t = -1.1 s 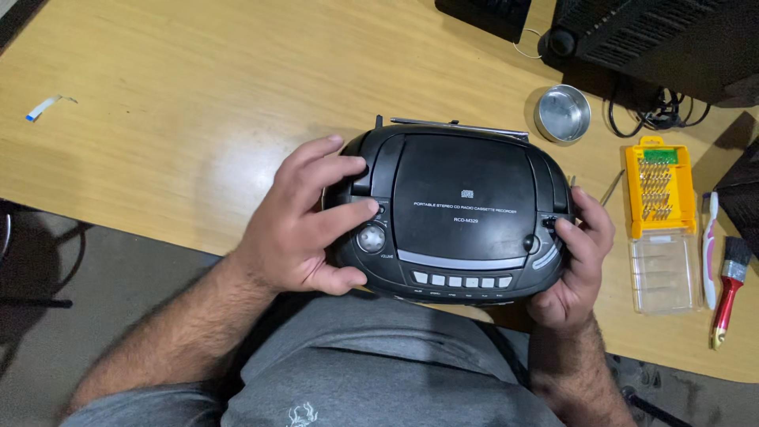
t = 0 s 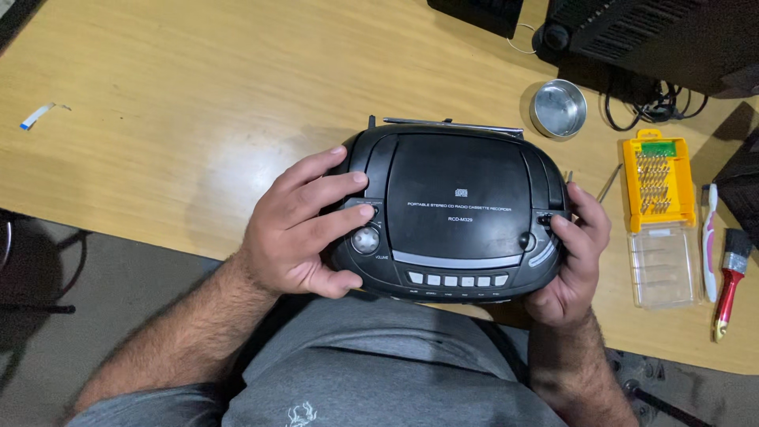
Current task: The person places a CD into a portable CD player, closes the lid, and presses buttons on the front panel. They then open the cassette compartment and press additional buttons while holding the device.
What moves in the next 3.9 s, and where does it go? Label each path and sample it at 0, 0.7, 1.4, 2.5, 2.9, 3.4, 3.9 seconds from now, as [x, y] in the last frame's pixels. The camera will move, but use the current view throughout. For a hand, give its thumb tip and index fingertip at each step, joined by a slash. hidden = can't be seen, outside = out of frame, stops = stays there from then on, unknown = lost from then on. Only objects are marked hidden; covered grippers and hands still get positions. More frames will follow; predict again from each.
black portable CD radio cassette player: [446, 213] [446, 214] [447, 215] [444, 216] [424, 200] outside outside
left hand: [355, 289]/[368, 210] [358, 289]/[354, 205] [360, 289]/[371, 211] [361, 268]/[323, 150] [336, 232]/[299, 126] outside outside
right hand: [540, 288]/[555, 221] [542, 291]/[557, 220] [541, 285]/[556, 221] [578, 282]/[589, 180] [528, 250]/[554, 164] outside outside

